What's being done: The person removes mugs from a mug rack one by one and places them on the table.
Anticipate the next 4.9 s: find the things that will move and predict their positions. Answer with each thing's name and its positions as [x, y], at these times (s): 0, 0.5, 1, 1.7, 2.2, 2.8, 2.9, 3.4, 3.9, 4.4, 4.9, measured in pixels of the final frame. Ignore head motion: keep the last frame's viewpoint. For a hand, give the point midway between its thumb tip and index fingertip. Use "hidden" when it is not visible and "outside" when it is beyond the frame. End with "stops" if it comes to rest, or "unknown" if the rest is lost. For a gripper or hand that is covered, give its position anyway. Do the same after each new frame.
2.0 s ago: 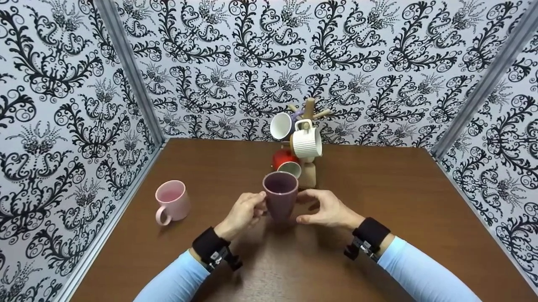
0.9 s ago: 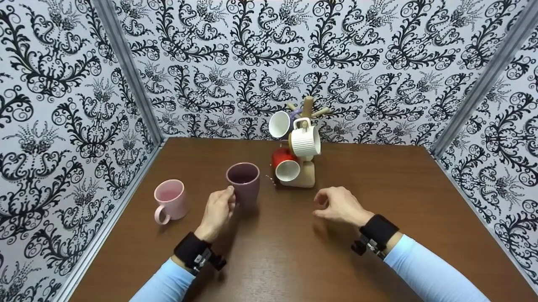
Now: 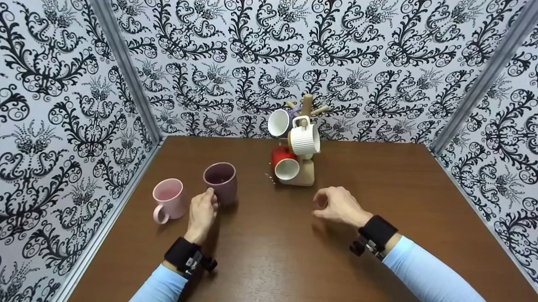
dark plum mug: [221, 182] [213, 185] [210, 186] [203, 190] [203, 191] [203, 192] [204, 192] [204, 190] [197, 182] stops
left hand: [213, 199] [205, 202] [202, 203] [198, 204] [198, 205] [199, 208] [199, 208] [198, 208] [192, 207] [213, 192] [242, 179]
right hand: [317, 211] [316, 212] [316, 212] [316, 212] [315, 212] [313, 212] [313, 212] [312, 212] [314, 211] [313, 202] [320, 194]

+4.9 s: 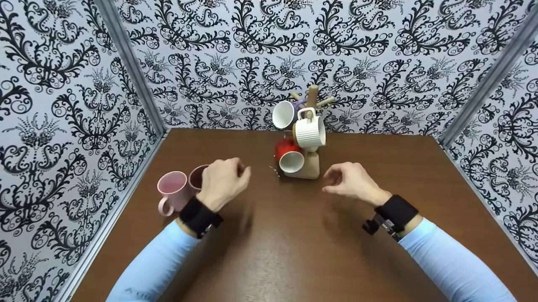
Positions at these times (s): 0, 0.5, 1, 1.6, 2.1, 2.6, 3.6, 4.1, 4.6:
lavender mug with white interior: [287, 114] [287, 114] [287, 114] [287, 114] [287, 114] [287, 114] hidden hidden [319, 122]
left hand: [246, 173] [276, 154] [300, 125] [311, 115] [314, 123] [313, 123] [306, 124] [302, 118] [298, 121]
right hand: [326, 187] [334, 171] [342, 141] [334, 100] [325, 104] [326, 105] [330, 112] [330, 116] [329, 120]

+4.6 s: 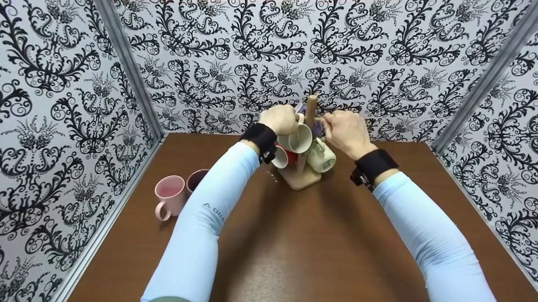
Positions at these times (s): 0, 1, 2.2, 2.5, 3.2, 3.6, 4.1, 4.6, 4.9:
smooth cream mug: [321, 157] [320, 167] [316, 173] stops
left hand: [295, 126] [290, 119] [287, 114] [280, 125] [285, 199] [288, 230] [291, 241] stops
right hand: [326, 126] [319, 132] [308, 135] [329, 125] [331, 126] [323, 126] [313, 128] [314, 125] [315, 123]

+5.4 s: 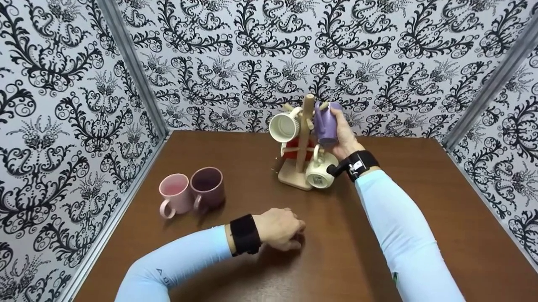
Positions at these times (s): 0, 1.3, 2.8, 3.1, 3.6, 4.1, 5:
lavender mug with white interior: [326, 123] [335, 118] [342, 125] [343, 126] [341, 134] [339, 146] [328, 168]
left hand: [298, 242] [303, 241] [304, 228] [305, 226] [307, 222] [308, 214] [302, 194]
right hand: [327, 112] [339, 106] [346, 112] [348, 114] [344, 124] [340, 135] [330, 163]

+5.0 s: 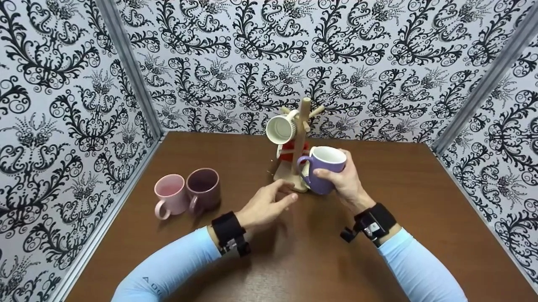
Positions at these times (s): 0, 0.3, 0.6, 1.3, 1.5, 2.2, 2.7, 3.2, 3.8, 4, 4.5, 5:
lavender mug with white interior: [324, 169] [322, 175] [319, 179] [315, 191] [314, 193] [306, 195] [296, 195] [281, 188] [259, 183] [254, 182] [245, 182] [241, 185]
left hand: [299, 195] [298, 188] [298, 184] [298, 196] [296, 201] [289, 203] [279, 201] [264, 198] [248, 197] [245, 197] [240, 197] [236, 198]
right hand: [325, 164] [322, 171] [320, 177] [314, 188] [312, 192] [305, 195] [304, 198] [310, 208] [312, 213] stops

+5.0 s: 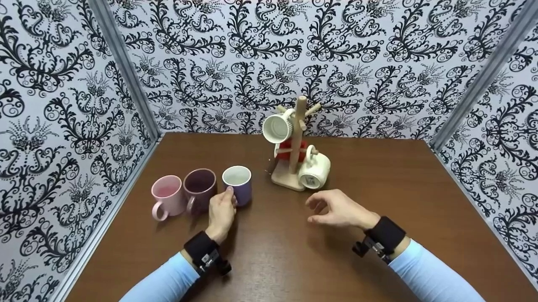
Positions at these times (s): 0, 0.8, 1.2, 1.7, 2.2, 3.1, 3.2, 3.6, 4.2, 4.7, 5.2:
left hand: [234, 198] [235, 202] [237, 202] [232, 203] [228, 198] [266, 214] [271, 215] [281, 220] [287, 229] [286, 232] [285, 235]
right hand: [309, 216] [309, 217] [309, 217] [310, 217] [311, 216] [312, 206] [313, 203] [322, 186] [334, 169] [322, 168] [320, 164]

